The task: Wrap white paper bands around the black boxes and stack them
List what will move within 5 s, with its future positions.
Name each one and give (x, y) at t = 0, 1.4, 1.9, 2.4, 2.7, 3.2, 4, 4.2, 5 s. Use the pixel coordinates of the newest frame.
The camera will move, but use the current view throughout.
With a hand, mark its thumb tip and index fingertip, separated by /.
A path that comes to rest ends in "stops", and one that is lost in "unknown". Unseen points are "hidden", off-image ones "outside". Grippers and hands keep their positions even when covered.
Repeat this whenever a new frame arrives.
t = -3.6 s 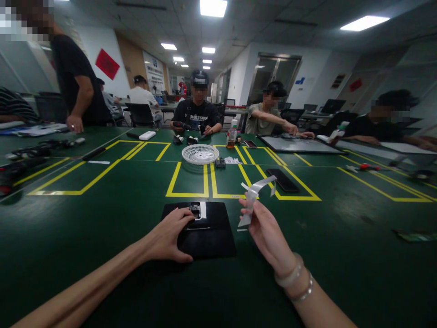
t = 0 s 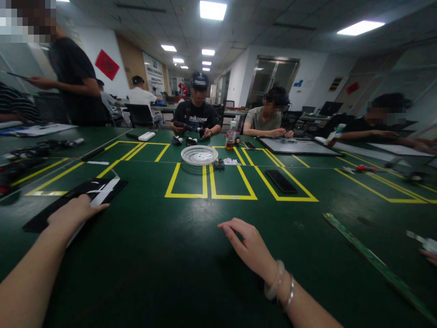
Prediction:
flat black box-like panel: (79, 202) (79, 203) (78, 203) (95, 197) (166, 205) (193, 229) (193, 229) (193, 229) (184, 222)
white paper band: (93, 203) (184, 235) (249, 200) (253, 201) (254, 200) (252, 190) (187, 239) (185, 239) (176, 234)
left hand: (109, 202)/(92, 206) (154, 209)/(156, 211) (107, 206)/(100, 206) (117, 201)/(107, 200) (168, 227)/(164, 199) (185, 256)/(193, 217) (184, 236)/(189, 232) (185, 235)/(192, 223) (185, 245)/(189, 213)
right hand: (224, 228)/(218, 229) (218, 243)/(207, 230) (250, 203)/(250, 197) (253, 202)/(254, 199) (254, 202)/(254, 199) (249, 205)/(249, 194) (213, 251)/(202, 238) (202, 281)/(199, 239) (225, 230)/(225, 202)

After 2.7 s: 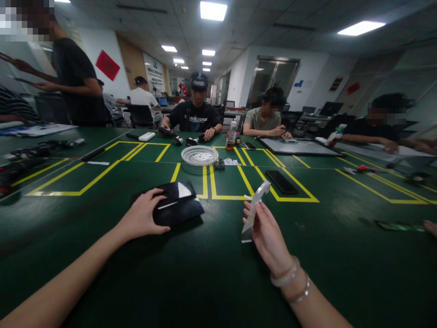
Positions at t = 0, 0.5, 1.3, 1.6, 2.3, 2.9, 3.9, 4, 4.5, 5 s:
flat black box-like panel: (167, 206) (193, 230) (193, 230) (193, 230) (184, 223) (88, 196) (61, 210) stops
white paper band: (255, 200) (253, 191) (187, 240) (186, 239) (176, 235) (96, 198) (142, 203) (143, 203) (167, 205) (194, 235)
left hand: (168, 227)/(165, 200) (185, 257)/(193, 218) (184, 236)/(189, 233) (185, 236)/(192, 224) (185, 246)/(190, 214) (110, 194)/(103, 192) unknown
right hand: (254, 203)/(255, 200) (249, 205)/(249, 194) (213, 252)/(202, 239) (203, 282)/(199, 240) (225, 230)/(225, 203) (226, 228)/(225, 237) (225, 230)/(226, 240) (225, 230)/(226, 240) (220, 241)/(211, 229) (215, 246)/(201, 229)

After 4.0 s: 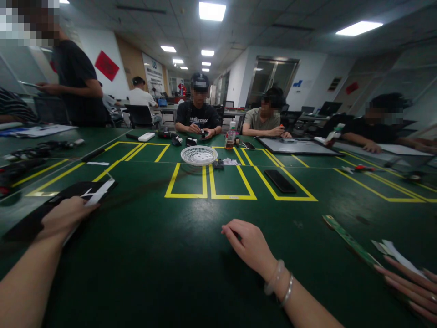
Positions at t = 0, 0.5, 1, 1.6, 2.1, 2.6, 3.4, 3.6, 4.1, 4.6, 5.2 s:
flat black box-like panel: (61, 208) (61, 208) (61, 208) (61, 208) (64, 209) (99, 196) (191, 227) stops
white paper band: (143, 202) (167, 204) (193, 234) (235, 182) (255, 208) (257, 203) (258, 202) (256, 192) (191, 229) (186, 238) (185, 238)
right hand: (224, 228)/(225, 238) (219, 239)/(210, 227) (214, 245)/(201, 228) (249, 202)/(247, 193) (258, 199)/(255, 195) (259, 200)/(257, 195) (260, 199)/(259, 194) (253, 201)/(254, 191) (217, 237)/(203, 228) (203, 271)/(199, 236) (216, 241)/(212, 213)

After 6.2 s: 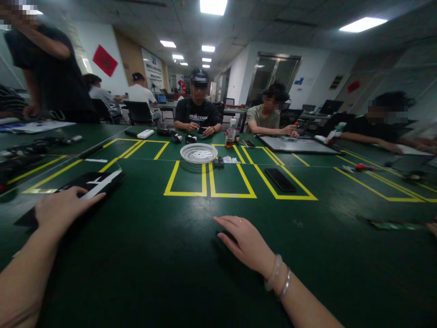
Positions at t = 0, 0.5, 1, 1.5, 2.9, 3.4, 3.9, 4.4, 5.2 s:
flat black box-like panel: (72, 198) (58, 205) (58, 204) (58, 204) hidden (123, 190) (195, 229) stops
white paper band: (85, 197) (78, 201) (86, 200) (174, 211) (243, 190) (250, 191) (249, 193) (191, 202) (189, 238)
left hand: (101, 194)/(87, 194) (96, 196)/(81, 198) (103, 198)/(106, 197) (169, 216)/(176, 205) unknown
right hand: (220, 234)/(213, 219) (220, 236)/(213, 221) (220, 237)/(212, 222) (219, 240)/(208, 219) (247, 202)/(244, 194) (250, 200)/(248, 194) (250, 201)/(246, 192) (223, 226)/(216, 209) (202, 274)/(198, 235)

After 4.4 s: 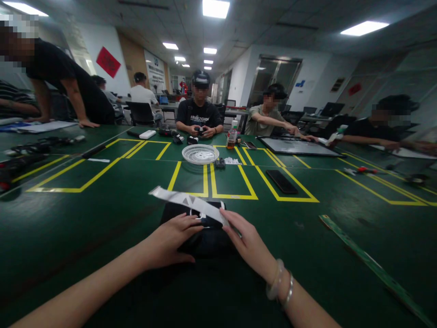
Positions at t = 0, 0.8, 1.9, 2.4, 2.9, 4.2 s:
flat black box-like panel: (193, 228) (195, 228) (188, 223) (124, 184) hidden (76, 202)
white paper band: (193, 202) (191, 238) (179, 233) (121, 195) hidden (189, 224)
left hand: (191, 260)/(204, 231) (188, 243)/(192, 235) (188, 247)/(193, 217) (135, 195)/(127, 188) unknown
right hand: (225, 227)/(218, 210) (204, 275)/(200, 236) (223, 233)/(222, 205) (223, 233)/(217, 214) (223, 234)/(216, 217) (215, 246)/(205, 221)

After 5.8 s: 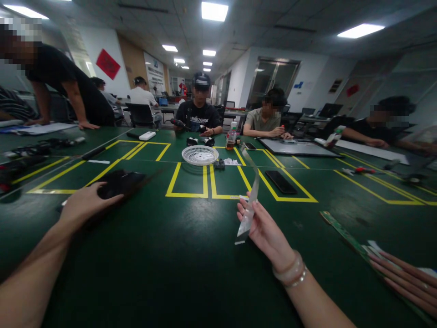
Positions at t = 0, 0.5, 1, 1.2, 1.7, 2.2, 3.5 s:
flat black box-like panel: hidden (195, 224) (199, 231) (197, 230) (197, 230) (197, 230) (132, 181)
white paper band: (255, 190) (252, 199) (242, 183) (196, 205) (195, 236) (193, 237) (128, 191)
right hand: (251, 202)/(249, 195) (250, 204)/(249, 193) (231, 221)/(230, 200) (222, 237)/(214, 215) (217, 249)/(207, 236) (201, 284)/(201, 236) (223, 232)/(219, 208)

